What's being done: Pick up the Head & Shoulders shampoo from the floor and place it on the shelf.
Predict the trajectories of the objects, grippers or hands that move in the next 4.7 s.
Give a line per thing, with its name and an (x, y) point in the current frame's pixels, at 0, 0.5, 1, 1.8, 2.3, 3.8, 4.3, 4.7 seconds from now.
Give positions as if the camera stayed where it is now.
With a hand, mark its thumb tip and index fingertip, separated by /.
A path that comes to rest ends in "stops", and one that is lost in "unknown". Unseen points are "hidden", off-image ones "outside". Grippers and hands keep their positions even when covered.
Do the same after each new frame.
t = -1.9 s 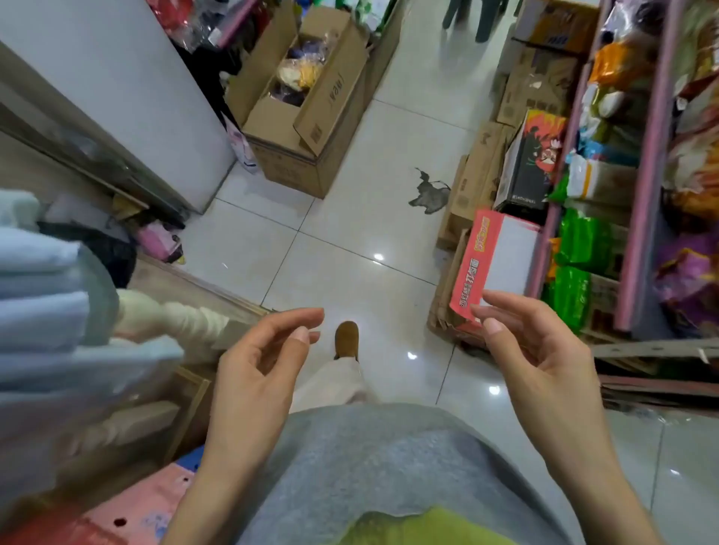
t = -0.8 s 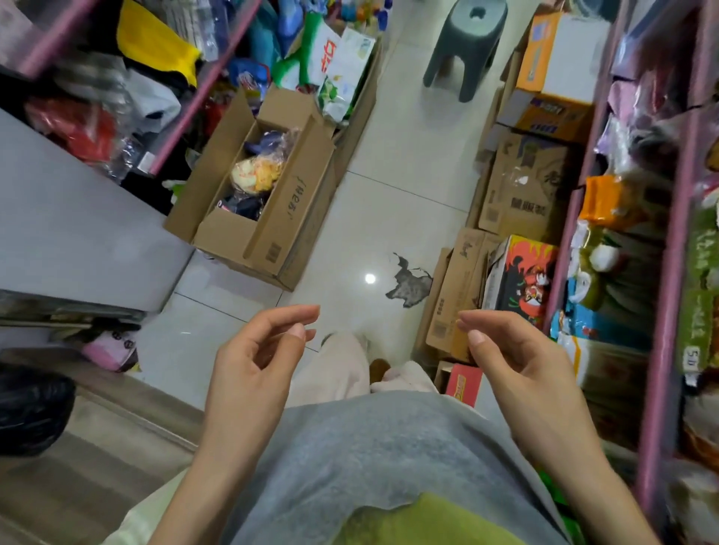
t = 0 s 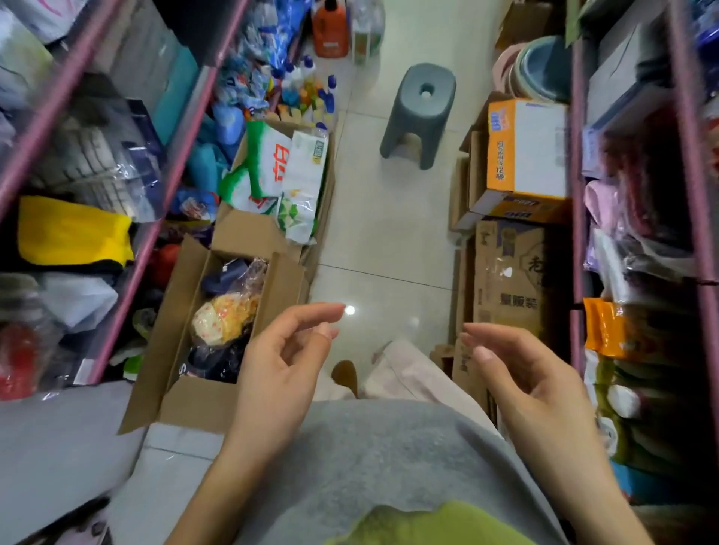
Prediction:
left hand: (328, 325)/(347, 309) (381, 96)/(393, 85) outside outside outside outside outside outside
right hand: (478, 350)/(465, 328) (504, 138)/(495, 121) outside outside outside outside outside outside

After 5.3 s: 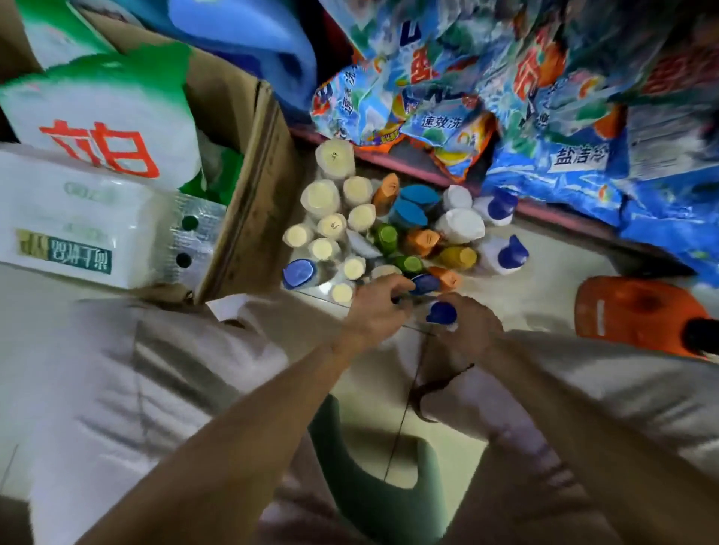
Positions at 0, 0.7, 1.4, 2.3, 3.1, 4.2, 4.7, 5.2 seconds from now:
white Head & Shoulders pump bottle with pink flower: (434, 315) (455, 336) (363, 316) (295, 179) (302, 146) (291, 164) (314, 188) (307, 185)
white Head & Shoulders pump bottle with lemon label: (499, 254) (499, 254) (499, 254) (493, 253) (581, 262) outside stops
left hand: (409, 300)/(412, 284) (453, 378)/(449, 329) (399, 351)/(385, 311) (320, 191)/(301, 158) (327, 157)/(305, 124) (292, 148)/(290, 119) (353, 175)/(342, 131) (343, 178)/(322, 137)
right hand: (433, 324)/(436, 299) (463, 350)/(477, 335) (385, 341)/(396, 295) (499, 256)/(522, 244) (708, 227)/(715, 241) outside outside outside

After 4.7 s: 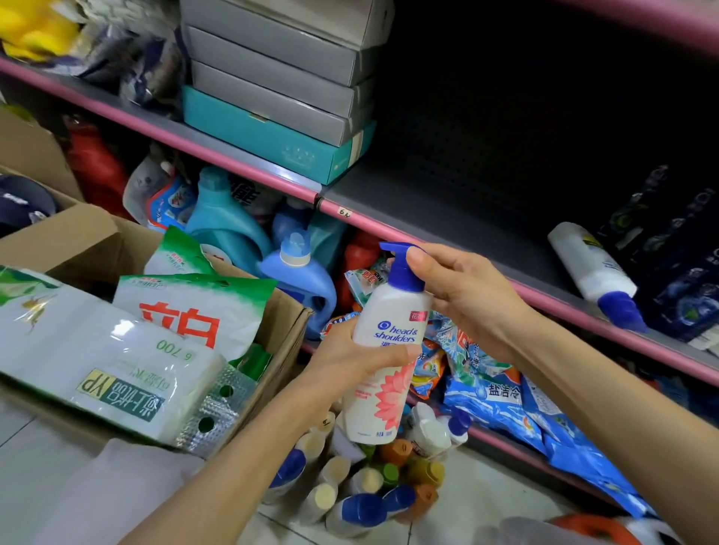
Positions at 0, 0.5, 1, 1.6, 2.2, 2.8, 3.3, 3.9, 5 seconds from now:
white Head & Shoulders pump bottle with pink flower: (385, 357) (378, 358) (373, 402) (351, 432) (373, 383) (405, 375) (437, 297) (445, 115) (419, 119)
left hand: (414, 350)/(404, 332) (410, 351)/(397, 332) (410, 383)/(403, 358) (404, 391)/(394, 364) (409, 352)/(399, 339) (418, 358)/(407, 342) (450, 320)/(399, 287) (453, 167)/(412, 131) (406, 161)/(407, 145)
right hand: (408, 250)/(388, 252) (399, 253)/(385, 255) (409, 275)/(388, 274) (390, 277)/(377, 276) (397, 345)/(385, 336) (397, 331)/(396, 326) (419, 288)/(422, 272) (440, 99)/(455, 90) (408, 164)/(416, 162)

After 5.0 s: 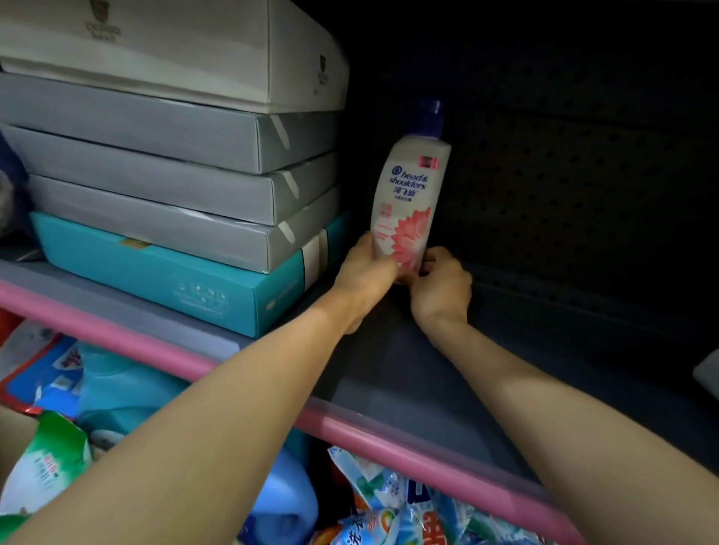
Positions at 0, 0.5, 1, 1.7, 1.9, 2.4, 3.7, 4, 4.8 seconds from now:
white Head & Shoulders pump bottle with pink flower: (407, 202) (408, 201) (406, 200) (420, 194) stops
white Head & Shoulders pump bottle with lemon label: (709, 371) (709, 371) (709, 371) (709, 371) (672, 389) (692, 374) outside outside outside
left hand: (399, 265)/(398, 239) (389, 267)/(392, 234) (396, 262)/(390, 234) (479, 302)/(491, 276) (669, 399)/outside unknown
right hand: (404, 265)/(416, 261) (414, 252)/(421, 250) (403, 273)/(412, 248) (580, 368)/(616, 266) outside outside unknown

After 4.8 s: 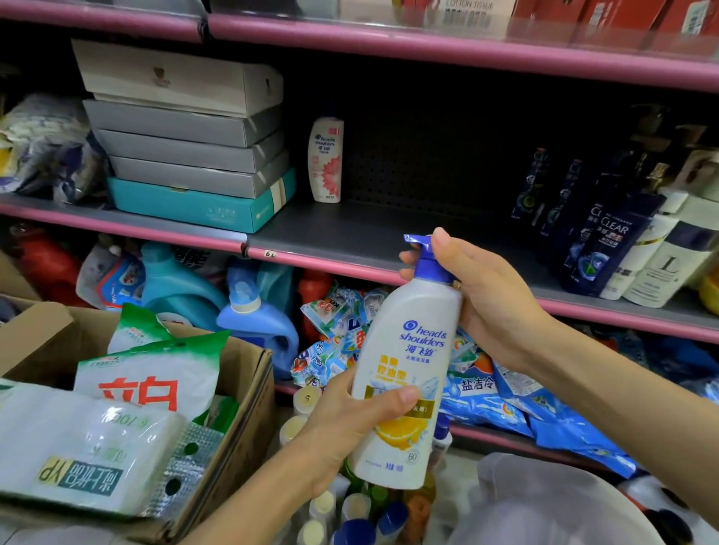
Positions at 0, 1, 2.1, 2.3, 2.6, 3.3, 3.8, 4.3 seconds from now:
white Head & Shoulders pump bottle with lemon label: (407, 373) (330, 190) (325, 170) stops
left hand: (418, 403)/(407, 378) (322, 195)/(307, 174) (311, 211)/(318, 189) (311, 211)/(314, 189) (305, 216)/(308, 187) (308, 210)/(319, 194) (322, 231)/(328, 217) (284, 423)/(294, 411)
right hand: (435, 233)/(408, 244) (300, 212)/(325, 193) (325, 208)/(332, 204) (326, 204)/(331, 204) (335, 201)/(333, 206) (333, 202)/(338, 193) (327, 234)/(322, 222) (323, 425)/(316, 409)

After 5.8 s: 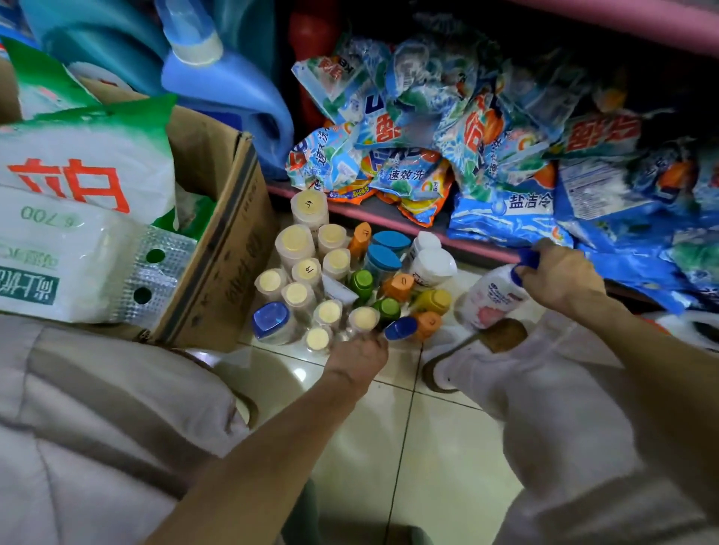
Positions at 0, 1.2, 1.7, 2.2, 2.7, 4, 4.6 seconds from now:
white Head & Shoulders pump bottle with pink flower: (494, 296) (521, 285) (517, 255) (376, 119) (289, 23) outside outside
left hand: (356, 353)/(372, 331) outside (489, 260)/(470, 168) (387, 228)/(384, 181) (312, 92)/(316, 40) outside outside
right hand: (521, 266)/(538, 253) (580, 227)/(579, 196) (619, 158)/(614, 104) unknown

